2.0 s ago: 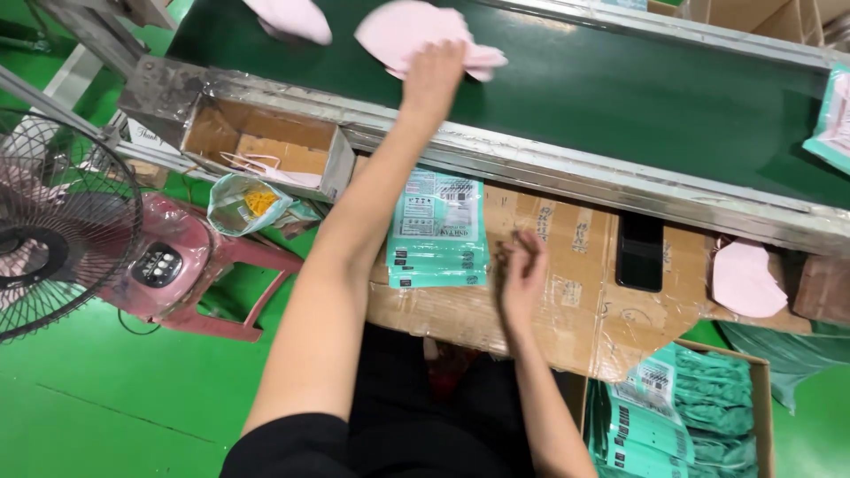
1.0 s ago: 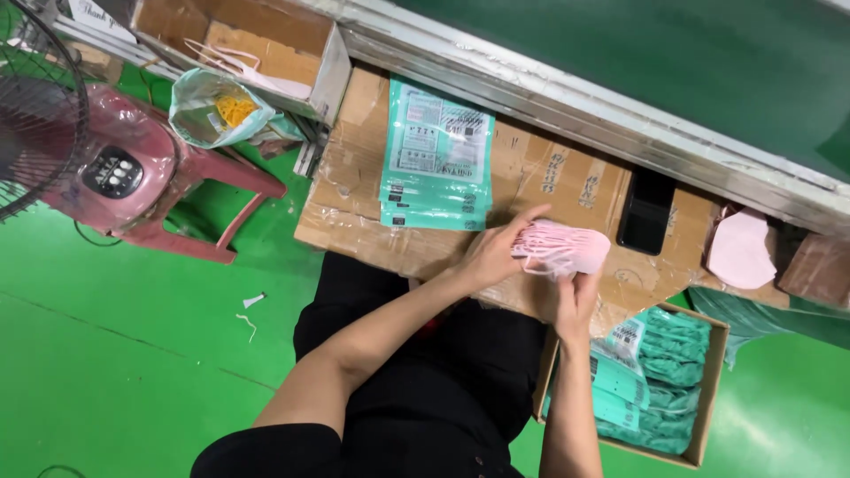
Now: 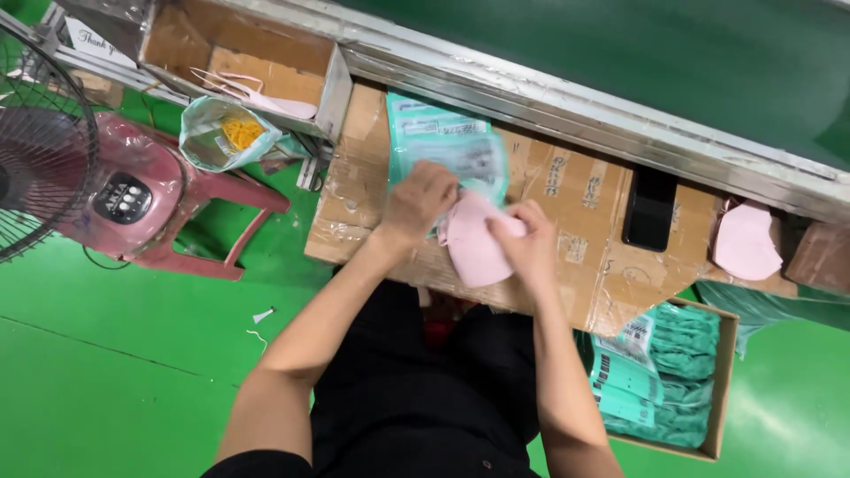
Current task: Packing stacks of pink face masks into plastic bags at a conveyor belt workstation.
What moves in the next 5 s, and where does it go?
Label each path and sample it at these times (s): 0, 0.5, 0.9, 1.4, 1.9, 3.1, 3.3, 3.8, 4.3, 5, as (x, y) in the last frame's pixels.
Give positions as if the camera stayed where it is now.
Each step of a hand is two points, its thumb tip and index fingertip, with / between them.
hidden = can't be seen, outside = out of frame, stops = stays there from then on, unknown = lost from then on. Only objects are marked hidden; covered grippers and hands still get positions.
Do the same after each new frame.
stack of pink face masks: (478, 240) (491, 244) (500, 205) (515, 178) (508, 224) (497, 280) (504, 282) (514, 298) (492, 287) hidden
teal printed plastic bag: (449, 159) (486, 148) (464, 145) (496, 172) (508, 221) (497, 271) (493, 273) (501, 288) (487, 284) hidden
left hand: (450, 202)/(459, 186) (463, 208)/(459, 198) (478, 215)/(477, 203) (482, 227)/(495, 221) (517, 308)/(524, 301) (483, 241)/(483, 230) (500, 260)/(502, 256) (515, 281)/(514, 277) (486, 248)/(497, 238) (509, 281)/(521, 255)
right hand: (495, 220)/(499, 213) (511, 221)/(531, 202) (517, 240)/(508, 220) (528, 235)/(517, 225) (545, 240)/(553, 224) (543, 265)/(544, 269) (534, 278)/(543, 270) (525, 289)/(529, 282) (547, 289)/(541, 283) (618, 217)/(621, 206)

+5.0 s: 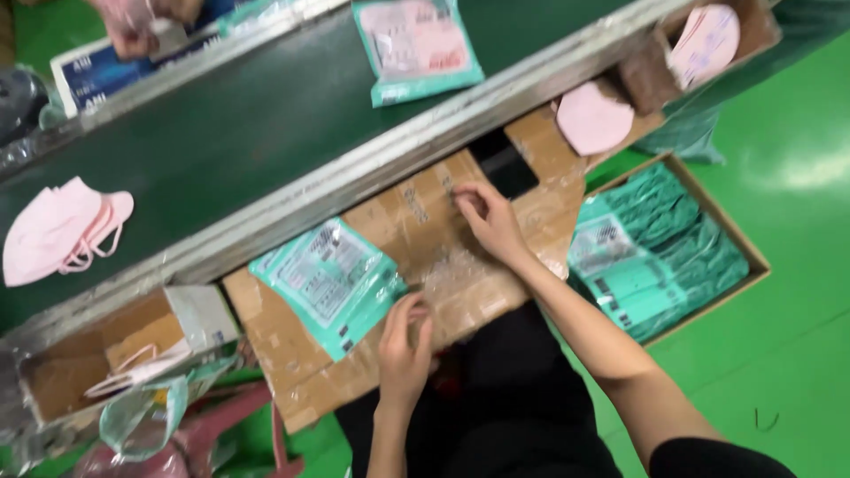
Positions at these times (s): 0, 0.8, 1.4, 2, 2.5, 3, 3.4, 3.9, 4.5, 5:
stack of pink face masks: (64, 228) (64, 228) (64, 228) (64, 228) (64, 228) (64, 228) (64, 228) (64, 228) (16, 218) (457, 246)
left hand: (423, 325)/(415, 298) (426, 330)/(426, 320) (430, 329)/(426, 315) (429, 333)/(425, 325) (458, 350)/(453, 343) (426, 332)/(425, 326) (390, 311)/(387, 303) (180, 244)/(77, 235) (108, 196)/(99, 188) (448, 294)/(401, 242)
right hand: (463, 202)/(458, 191) (479, 194)/(507, 161) (475, 187)/(505, 154) (476, 187)/(501, 154) (456, 188)/(483, 149) (490, 187)/(516, 157) (483, 183)/(512, 152) (493, 184)/(522, 156) (490, 196)/(512, 165) (477, 254)/(461, 238)

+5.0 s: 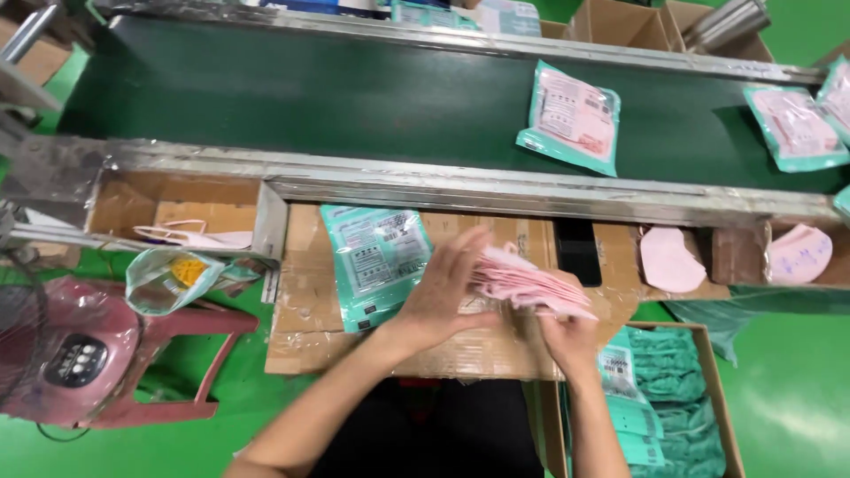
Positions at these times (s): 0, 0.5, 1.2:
stack of pink face masks: (529, 283) (528, 309) (482, 288)
left hand: (502, 318)/(496, 249) (504, 333)/(499, 286) (455, 296)/(472, 284)
right hand: (534, 301)/(532, 279) (512, 331)/(527, 297) (525, 307)/(530, 294)

